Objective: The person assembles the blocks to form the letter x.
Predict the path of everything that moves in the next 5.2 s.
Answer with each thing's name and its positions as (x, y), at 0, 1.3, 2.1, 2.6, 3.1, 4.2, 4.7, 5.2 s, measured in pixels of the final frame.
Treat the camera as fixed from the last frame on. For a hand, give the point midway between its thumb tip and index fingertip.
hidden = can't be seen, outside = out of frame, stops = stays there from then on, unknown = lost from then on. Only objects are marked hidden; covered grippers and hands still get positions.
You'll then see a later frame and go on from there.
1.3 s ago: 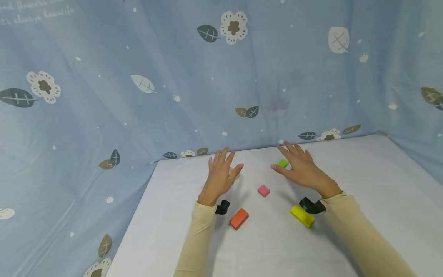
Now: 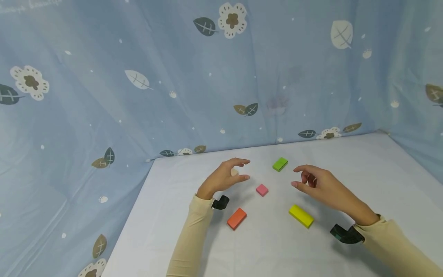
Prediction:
yellow rectangular block: (301, 216) (301, 216) (299, 215) (300, 215) (299, 216) (296, 212) stops
left hand: (249, 171) (259, 187) stops
right hand: (293, 182) (299, 215) (299, 218) (300, 219) (299, 219) (296, 215) (294, 214) (292, 214)

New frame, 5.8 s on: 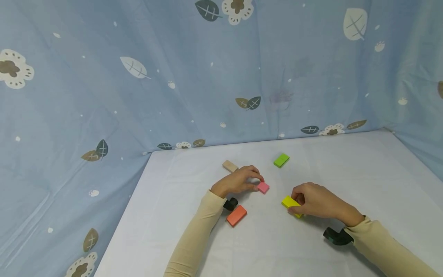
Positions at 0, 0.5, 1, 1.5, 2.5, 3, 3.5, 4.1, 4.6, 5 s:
yellow rectangular block: (293, 207) (289, 204) (287, 202) (285, 201) (282, 198) (280, 198) (278, 198) stops
right hand: (291, 211) (289, 208) (286, 207) (284, 205) (280, 203) (279, 202) (277, 202) (275, 202) stops

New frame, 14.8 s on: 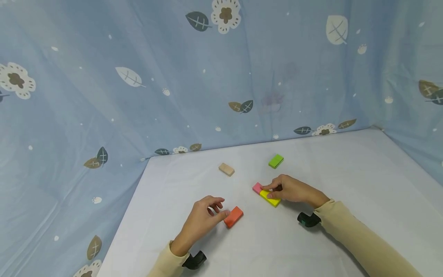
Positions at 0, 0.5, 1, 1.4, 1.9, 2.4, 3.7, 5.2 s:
orange rectangular block: (233, 217) (233, 217) (234, 216) (234, 217) (234, 217) (234, 215) (238, 207) (243, 200)
left hand: (226, 209) (230, 218) (233, 222) (232, 223) (230, 223) (232, 221) (236, 212) (241, 205)

